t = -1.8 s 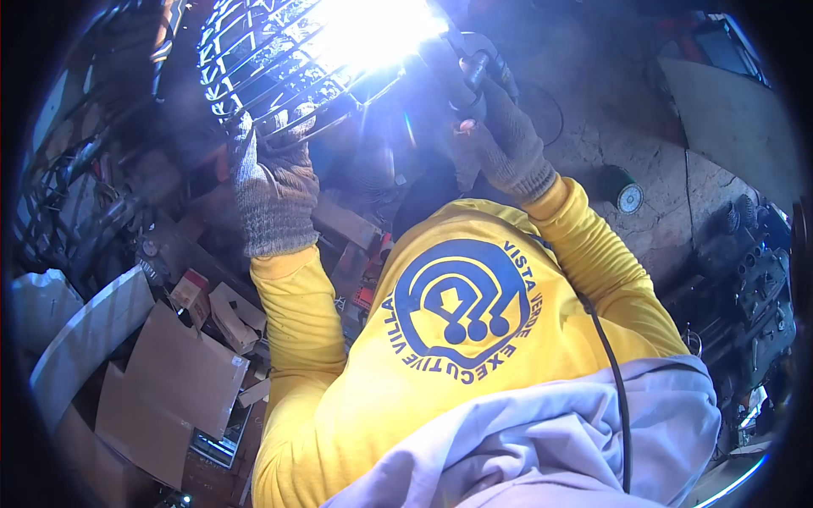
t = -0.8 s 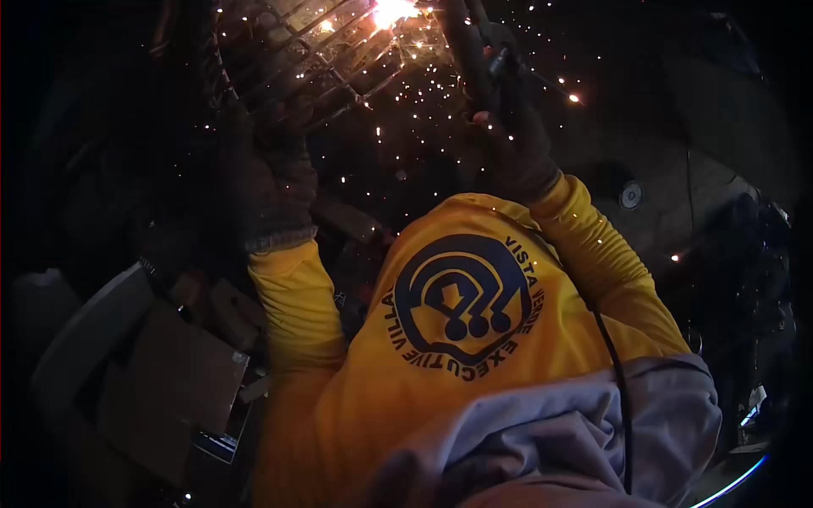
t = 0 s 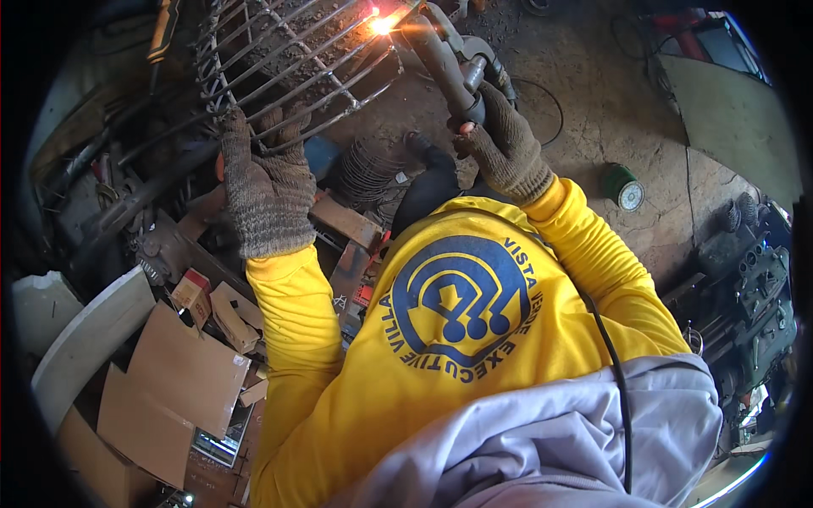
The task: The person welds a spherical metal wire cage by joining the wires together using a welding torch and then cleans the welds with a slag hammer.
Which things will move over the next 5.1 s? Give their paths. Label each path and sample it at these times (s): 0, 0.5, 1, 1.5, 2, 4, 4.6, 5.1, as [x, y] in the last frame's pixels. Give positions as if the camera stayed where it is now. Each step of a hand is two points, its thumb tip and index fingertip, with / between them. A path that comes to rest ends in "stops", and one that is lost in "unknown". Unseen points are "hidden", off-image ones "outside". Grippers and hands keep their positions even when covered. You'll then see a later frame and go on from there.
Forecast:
welding torch (electrode holder): [451, 69] [450, 70] [471, 65] [453, 69] [448, 76] [439, 76] [438, 78] hidden
right hand: [461, 128]/[468, 84] [459, 121]/[458, 78] [471, 124]/[472, 79] [467, 126]/[469, 84] [463, 134]/[469, 90] [452, 134]/[457, 90] [454, 134]/[461, 91] [448, 138]/[446, 95]

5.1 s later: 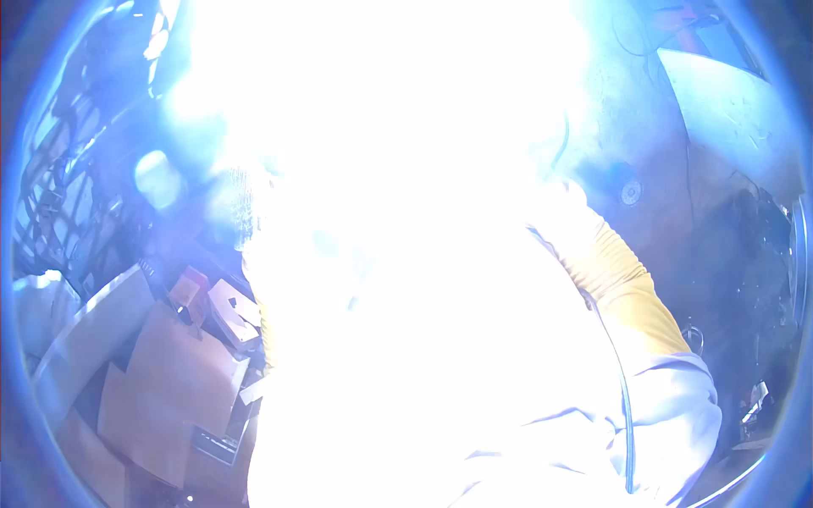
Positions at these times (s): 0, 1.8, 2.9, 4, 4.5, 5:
spherical metal wire cage: hidden [288, 54] [294, 40] [273, 28] outside outside
welding torch (electrode holder): hidden [439, 77] [544, 51] [568, 70] [572, 69] [567, 57]
left hand: [225, 120]/[248, 101] [220, 111]/[234, 99] [220, 95]/[245, 85] [163, 128]/[189, 129] [181, 107]/[207, 125] [162, 95]/[186, 94]
right hand: [454, 132]/[452, 88] [450, 128]/[452, 80] [535, 102]/[538, 75] [548, 123]/[563, 91] [556, 120]/[567, 91] [554, 107]/[566, 79]

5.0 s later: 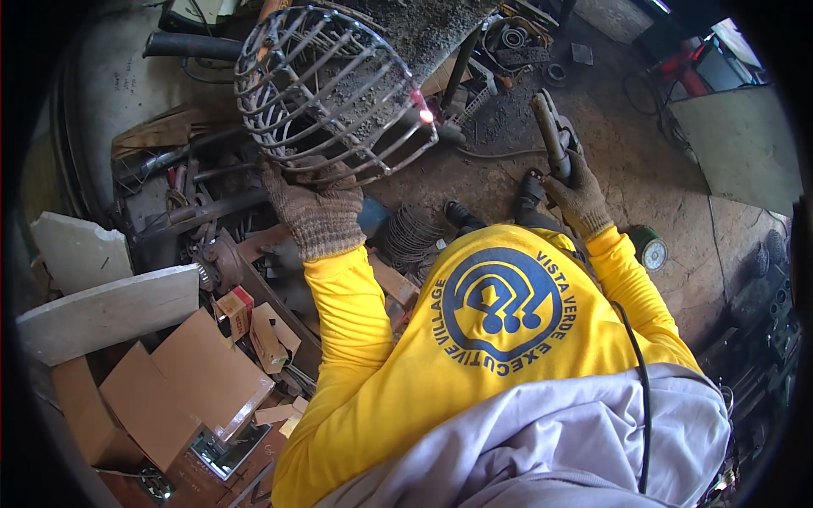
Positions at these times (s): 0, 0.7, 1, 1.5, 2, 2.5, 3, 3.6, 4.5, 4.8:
spherical metal wire cage: [330, 94] [333, 91] [327, 91] [321, 97] [307, 96] [298, 99] [297, 98] [299, 81] [315, 93] [316, 103]
welding torch (electrode holder): [554, 135] [552, 132] [549, 130] [547, 130] [541, 128] [540, 127] [539, 127] [543, 118] [637, 65] hidden
left hand: [262, 152]/[280, 157] [262, 145]/[281, 158] [264, 151]/[283, 164] [256, 152]/[274, 155] [224, 164]/[242, 128] [214, 172]/[229, 132] [208, 173]/[223, 129] [220, 171]/[236, 132] [254, 163]/[266, 147] [258, 161]/[275, 140]
right hand: [544, 180]/[558, 154] [543, 175]/[558, 152] [541, 175]/[555, 152] [540, 173]/[553, 151] [535, 172]/[548, 151] [535, 171]/[547, 151] [536, 169]/[549, 147] [540, 161]/[554, 137] [615, 96]/[632, 83] [694, 44]/[706, 41]

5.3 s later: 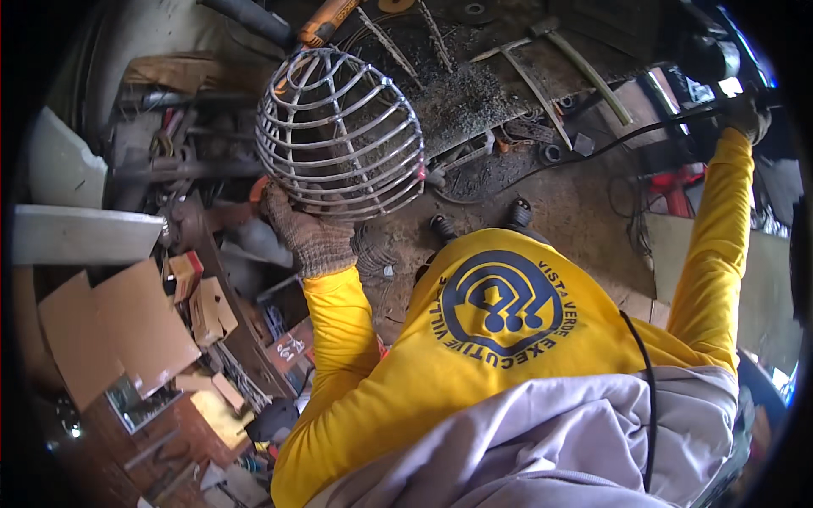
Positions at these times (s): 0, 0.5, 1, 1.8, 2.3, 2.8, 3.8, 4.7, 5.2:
spherical metal wire cage: [340, 133] [339, 149] [329, 175] [353, 181] [347, 185] [350, 185] [360, 184] stops
welding torch (electrode holder): [752, 102] [715, 85] hidden hidden hidden hidden hidden hidden hidden
metal slag hammer: [525, 76] [525, 76] [525, 76] [478, 129] [407, 180] [412, 175] [414, 182] [488, 193] [416, 219]
left hand: [271, 180]/[284, 163] [269, 201]/[286, 175] [273, 220]/[285, 199] [312, 207]/[321, 199] [312, 210]/[316, 208] [316, 210]/[323, 208] [322, 213]/[328, 209] [312, 218]/[327, 205] [312, 223]/[318, 219]
right hand: [720, 83]/[725, 84] [703, 68]/[710, 71] [589, 91]/[604, 63] [476, 179]/[479, 162] [418, 208]/[416, 178] [422, 206]/[421, 172] [422, 216]/[423, 181] [480, 225]/[481, 209] [430, 234]/[428, 198]

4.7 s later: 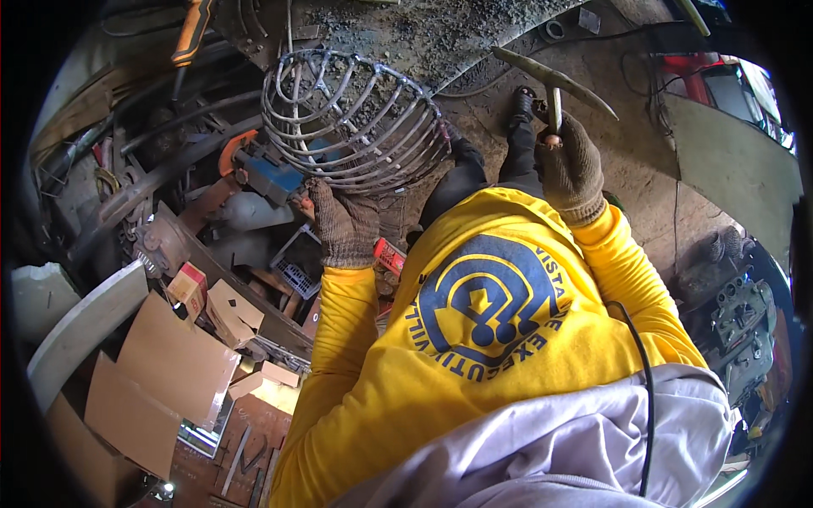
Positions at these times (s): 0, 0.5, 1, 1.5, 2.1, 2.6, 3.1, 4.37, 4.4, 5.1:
spherical metal wire cage: [353, 122] [357, 114] [356, 110] [356, 105] [354, 111] [356, 109] [355, 110] [355, 102] stops
metal slag hammer: [555, 99] [484, 157] [448, 143] [438, 142] [426, 153] [440, 152] [459, 134] [457, 114] [459, 126] [451, 98]
left hand: [307, 176]/[318, 149] [308, 181]/[312, 169] [313, 173]/[333, 151] [302, 178]/[327, 152] [309, 175]/[322, 157] [304, 171]/[322, 149] [303, 171]/[322, 145] [296, 170]/[346, 132] [299, 169]/[347, 134] [310, 160]/[351, 141]
right hand: [546, 139]/[540, 116] [496, 168]/[492, 121] [479, 162]/[475, 113] [477, 166]/[467, 118] [475, 169]/[467, 120] [480, 157]/[476, 111] [486, 161]/[485, 114] [485, 153]/[482, 109] [487, 159]/[481, 116] [481, 151]/[476, 106]

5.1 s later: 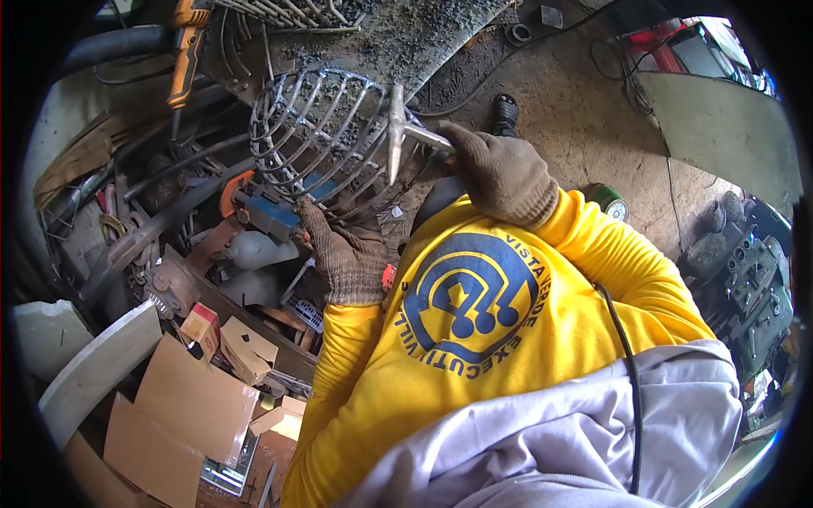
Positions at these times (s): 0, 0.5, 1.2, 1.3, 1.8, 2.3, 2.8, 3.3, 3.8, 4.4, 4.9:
spherical metal wire cage: [333, 142] [335, 140] [340, 139] [342, 142] [344, 142] [346, 140] [349, 140] [350, 137] stops
metal slag hammer: [412, 131] [409, 139] [430, 158] [421, 168] [440, 193] [455, 140] [450, 161] [500, 151] [455, 152] [458, 138] [466, 182]
left hand: [295, 203]/[332, 181] [298, 201]/[344, 178] [299, 201]/[340, 173] [299, 203]/[336, 176] [300, 203]/[347, 190] [304, 200]/[347, 180] [314, 197]/[355, 173] [314, 195]/[351, 170] [317, 192]/[369, 166] stops
right hand: [450, 176]/[438, 134] [450, 181]/[437, 140] [462, 180]/[451, 141] [460, 182]/[448, 145] [472, 200]/[462, 156] [479, 183]/[477, 144] [481, 187]/[472, 150] [503, 175]/[499, 137] [488, 182]/[480, 150] [492, 180]/[485, 145] [493, 195]/[486, 156]

